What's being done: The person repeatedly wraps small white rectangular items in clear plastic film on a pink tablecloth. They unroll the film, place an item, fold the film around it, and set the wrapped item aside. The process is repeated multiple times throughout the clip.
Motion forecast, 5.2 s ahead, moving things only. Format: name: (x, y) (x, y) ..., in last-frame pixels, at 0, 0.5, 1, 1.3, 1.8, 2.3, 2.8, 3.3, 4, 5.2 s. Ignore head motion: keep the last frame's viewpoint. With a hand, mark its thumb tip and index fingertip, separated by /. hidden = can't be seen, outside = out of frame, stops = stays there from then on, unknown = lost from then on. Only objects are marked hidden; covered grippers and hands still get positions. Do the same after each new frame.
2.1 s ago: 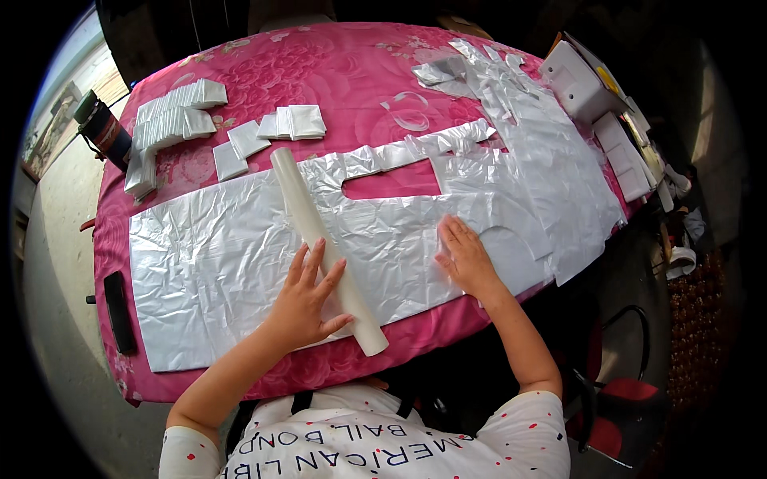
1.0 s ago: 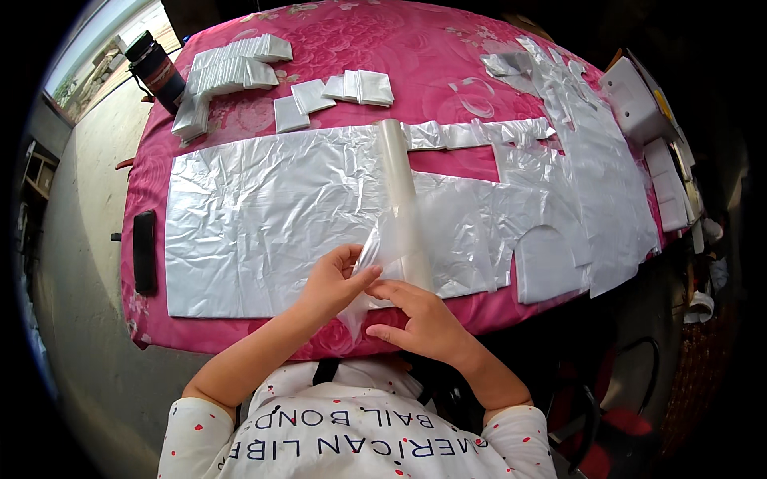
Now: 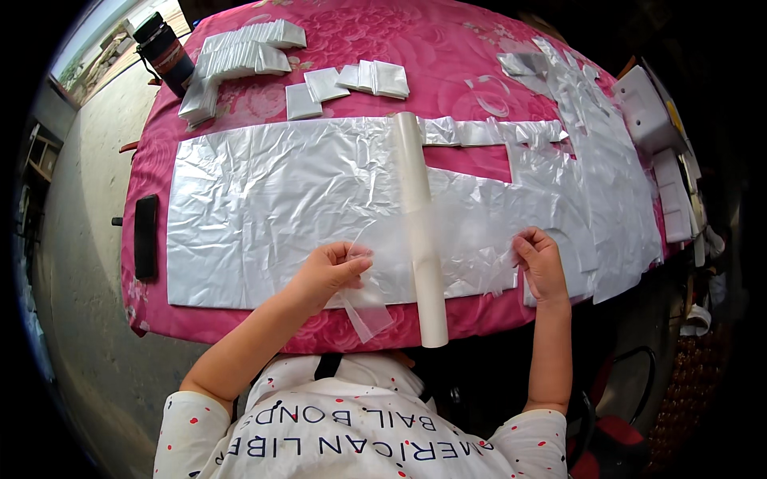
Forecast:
white plastic tube: (423, 228) (424, 227) (423, 231) (424, 233) (421, 232) (421, 232) (421, 232) (421, 232) (421, 232) (244, 240)
translucent plastic bag: (336, 213) (337, 212) (334, 217) (325, 213) (331, 206) (332, 204) (317, 205) (288, 212) (289, 215) (243, 223)
left hand: (370, 261)/(371, 255) (345, 255)/(343, 259) (213, 240)/(209, 224) (399, 247)/(403, 208) (403, 246)/(401, 205) (407, 248)/(404, 207) (410, 244)/(406, 206) (411, 243)/(402, 202) (409, 243)/(404, 206) (206, 291)/(191, 255)
right hand: (518, 240)/(518, 238) (439, 320)/(464, 314) (415, 332)/(440, 326) (415, 334)/(438, 329) (418, 152)/(410, 177) (571, 118)/(568, 104) (229, 191)/(228, 167) (309, 233)/(291, 191) (477, 136)/(480, 123) (256, 288)/(237, 259)

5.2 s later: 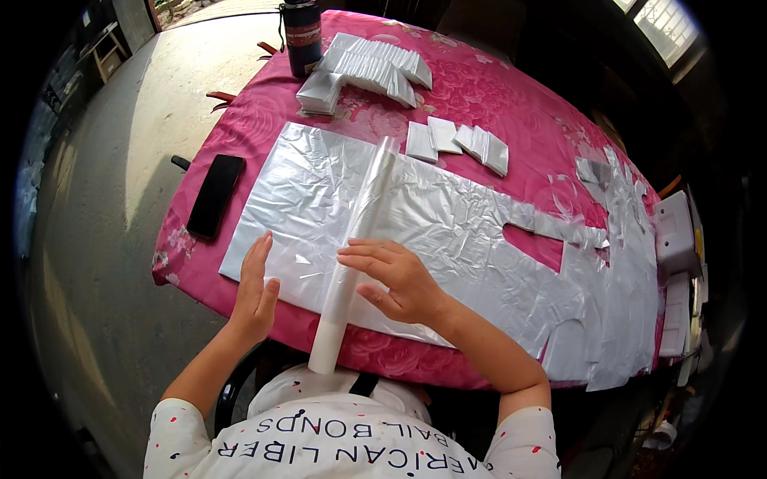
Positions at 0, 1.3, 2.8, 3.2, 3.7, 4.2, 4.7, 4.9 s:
white plastic tube: (352, 251) (358, 235) (352, 323) (309, 375) (404, 301) (403, 297) (511, 246) (446, 291)
translucent plastic bag: (348, 234) (373, 208) (396, 284) (460, 275) (421, 257) (411, 255) (402, 267) (402, 260)
left hand: (279, 280)/(271, 239) (310, 342)/(339, 333) (290, 390)/(304, 387) (242, 402)/(252, 393) (379, 341)/(391, 309) (389, 387)/(408, 330) (383, 390)/(415, 340) (365, 373)/(402, 333)
right hand: (349, 298)/(334, 265) (350, 214)/(349, 196) (468, 223)/(466, 229) (529, 221)/(525, 226) (458, 205)/(456, 208) (437, 265)/(439, 234) (506, 269)/(514, 241) (463, 310)/(461, 281)

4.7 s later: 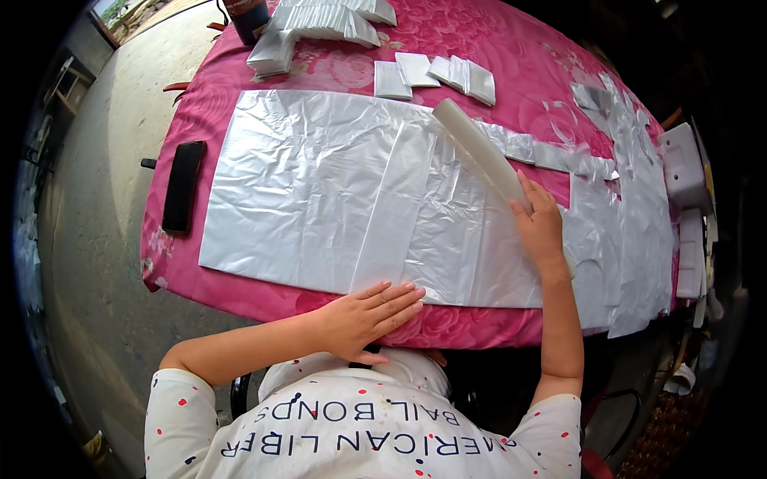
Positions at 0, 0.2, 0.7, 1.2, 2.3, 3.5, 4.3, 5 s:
white plastic tube: (509, 182) (441, 242) (404, 151) stops
translucent plastic bag: (389, 222) (390, 213) (382, 233) (383, 266) (387, 212) (379, 252) (373, 221) (381, 220)
left hand: (389, 361)/(415, 301) (369, 344)/(400, 295) (369, 343)/(403, 314) (362, 333)/(384, 320) (387, 277)/(378, 227) (360, 291)/(378, 270) (361, 234)/(327, 179) (408, 266)/(374, 196)
right hand: (507, 209)/(512, 177) (464, 261)/(457, 229) (414, 163)/(399, 137) (408, 278)/(381, 255) (399, 239)/(409, 223) (402, 275)/(386, 265) (392, 227)/(400, 238) (392, 236)/(403, 234)

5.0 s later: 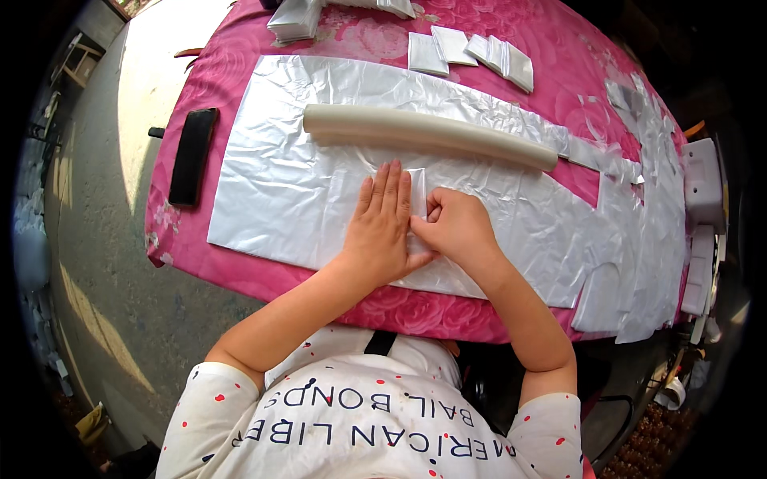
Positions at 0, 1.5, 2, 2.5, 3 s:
translucent plastic bag: (407, 200) (395, 195) (521, 66) hidden hidden
small bunch of folded white bags: (471, 53) (471, 53) (464, 61) (448, 36) (444, 184)
left hand: (432, 251)/(402, 175) (330, 245)/(328, 200) (408, 55)/(392, 61) (450, 42)/(440, 44) (422, 212)/(434, 187)
right hand: (418, 218)/(430, 217) (426, 197)/(425, 187) (512, 73)/(526, 79) (444, 51)/(457, 50) (441, 211)/(499, 123)

